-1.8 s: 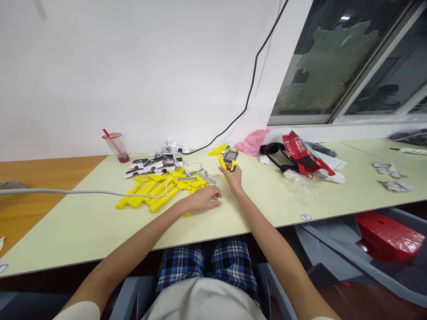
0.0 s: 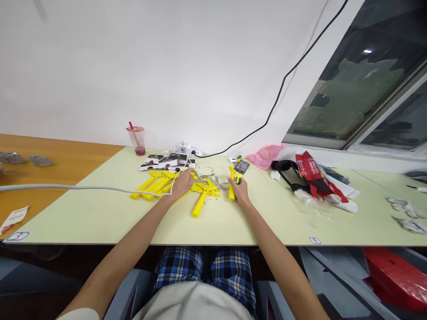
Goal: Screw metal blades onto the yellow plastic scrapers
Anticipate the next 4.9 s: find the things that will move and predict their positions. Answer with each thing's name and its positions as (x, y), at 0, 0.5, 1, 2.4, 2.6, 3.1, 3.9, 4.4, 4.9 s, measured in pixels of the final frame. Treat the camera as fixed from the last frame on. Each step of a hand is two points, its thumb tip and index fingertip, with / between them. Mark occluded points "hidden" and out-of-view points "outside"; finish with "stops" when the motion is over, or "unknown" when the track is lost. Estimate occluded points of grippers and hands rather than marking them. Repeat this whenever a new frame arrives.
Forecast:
yellow plastic scraper: (232, 181) (231, 183) (233, 183) (229, 189) (228, 193) (224, 200) (227, 206) (227, 203) (236, 188)
metal blade strip: hidden hidden hidden (206, 171) (203, 182) (202, 195) (204, 205) (208, 195) (230, 171)
left hand: (190, 174)/(196, 173) (195, 181)/(193, 181) (194, 181)/(193, 180) (198, 165)/(192, 175) (202, 168)/(193, 177) (212, 177)/(204, 185) (216, 187)/(209, 190) (210, 179)/(207, 179) (205, 182)/(205, 184)
right hand: (227, 176)/(235, 180) (226, 177)/(234, 180) (230, 175)/(232, 179) (223, 181)/(224, 184) (220, 185)/(221, 188) (213, 194)/(214, 199) (208, 201)/(217, 208) (209, 193)/(216, 201) (234, 169)/(232, 178)

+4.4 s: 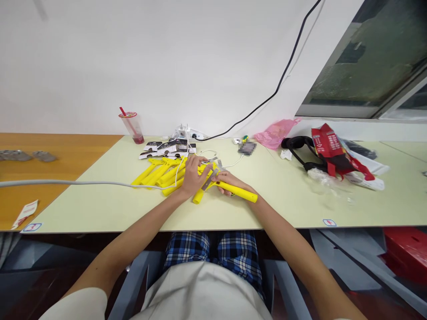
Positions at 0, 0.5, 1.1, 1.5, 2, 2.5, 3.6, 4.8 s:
yellow plastic scraper: (230, 188) (240, 171) (237, 174) (237, 174) (237, 176) (238, 178) (237, 178) (235, 180)
metal blade strip: (209, 180) (233, 153) (230, 157) (230, 157) (223, 166) hidden hidden hidden
yellow plastic clamp strip: hidden hidden hidden hidden (207, 151) (221, 163) (219, 163) (211, 155)
left hand: (210, 163)/(207, 163) (206, 167)/(206, 169) (219, 167)/(210, 169) (224, 163)/(213, 165) (206, 151)/(203, 155) (215, 166)/(220, 169) (222, 166)/(215, 161) (212, 152)/(208, 156)
right hand: (209, 178)/(218, 186) (237, 151)/(236, 160) (230, 157)/(232, 164) (232, 157)/(232, 163) (226, 160)/(229, 169) (224, 163)/(229, 170) stops

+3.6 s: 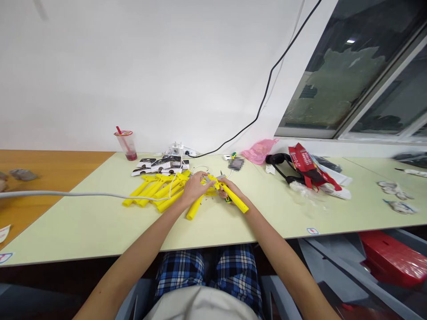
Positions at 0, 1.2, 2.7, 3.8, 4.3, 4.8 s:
yellow plastic scraper: (230, 193) (227, 195) (223, 197) stops
yellow plastic clamp strip: (212, 179) (205, 171) (209, 186) stops
left hand: (215, 181)/(208, 177) (206, 169)/(202, 173) (213, 182)/(209, 183) stops
right hand: (217, 178)/(222, 186) (215, 180)/(219, 186) (210, 187)/(214, 193) (209, 188)/(213, 195) stops

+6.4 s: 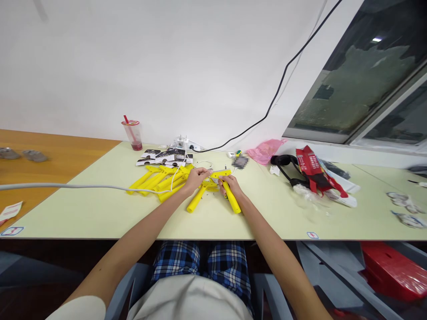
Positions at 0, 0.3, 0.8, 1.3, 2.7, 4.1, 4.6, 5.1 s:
small screw: hidden hidden hidden hidden (214, 189) (212, 175) hidden hidden
left hand: (216, 172)/(209, 176) (215, 172)/(209, 176) (214, 169)/(210, 174) (215, 171)/(210, 175) (212, 192)/(214, 192) (216, 179)/(211, 177) (213, 189)/(210, 185) (202, 197)/(203, 193)

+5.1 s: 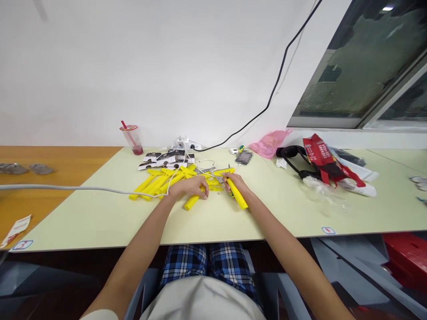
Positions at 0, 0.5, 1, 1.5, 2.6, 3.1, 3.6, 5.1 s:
yellow plastic clamp strip: (223, 172) (224, 171) (226, 171) (225, 170) (231, 168) (231, 168) (233, 167) (224, 171)
small screw: hidden (214, 181) (204, 168) (201, 165) hidden hidden hidden hidden
left hand: (206, 198)/(206, 194) (216, 185)/(213, 183) (202, 166)/(200, 164) (199, 164)/(200, 161) (211, 181)/(210, 178) (208, 179)/(210, 178) (217, 175)/(217, 174) (216, 167)/(211, 170)
right hand: (220, 173)/(226, 179) (220, 173)/(226, 179) (222, 172)/(228, 177) (222, 172)/(227, 177) (227, 170)/(230, 175) (227, 170)/(230, 175) (229, 169)/(232, 173) (221, 172)/(225, 179)

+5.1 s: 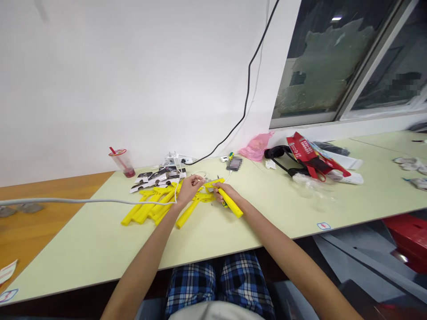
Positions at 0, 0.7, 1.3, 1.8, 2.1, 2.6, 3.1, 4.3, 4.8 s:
yellow plastic scraper: (225, 196) (222, 204) (222, 205) (222, 205) (222, 204) (222, 205) (222, 205) (225, 197) (226, 196)
yellow and black screwdriver: (224, 201) (219, 207) (218, 208) (219, 207) (219, 207) (220, 207) (220, 207) (222, 199) (223, 198)
yellow plastic clamp strip: (214, 182) (210, 189) (209, 190) (210, 191) (211, 189) (212, 189) (211, 190) (216, 182) (218, 180)
small screw: (203, 180) (210, 186) (208, 188) (209, 187) (209, 187) (209, 187) (208, 188) (199, 182) (201, 180)
left hand: (205, 179)/(202, 182) (212, 187)/(211, 188) (214, 189)/(210, 189) (214, 190)/(209, 189) (215, 188)/(210, 189) (213, 187)/(211, 190) (211, 188)/(209, 191) (196, 189)/(195, 174) (196, 183)/(195, 175)
right hand: (210, 183)/(216, 190) (206, 194)/(212, 200) (204, 197)/(211, 202) (205, 197)/(211, 202) (205, 195)/(211, 201) (206, 196)/(211, 201) (205, 196)/(211, 202) (213, 183)/(218, 188) (215, 183)/(219, 187)

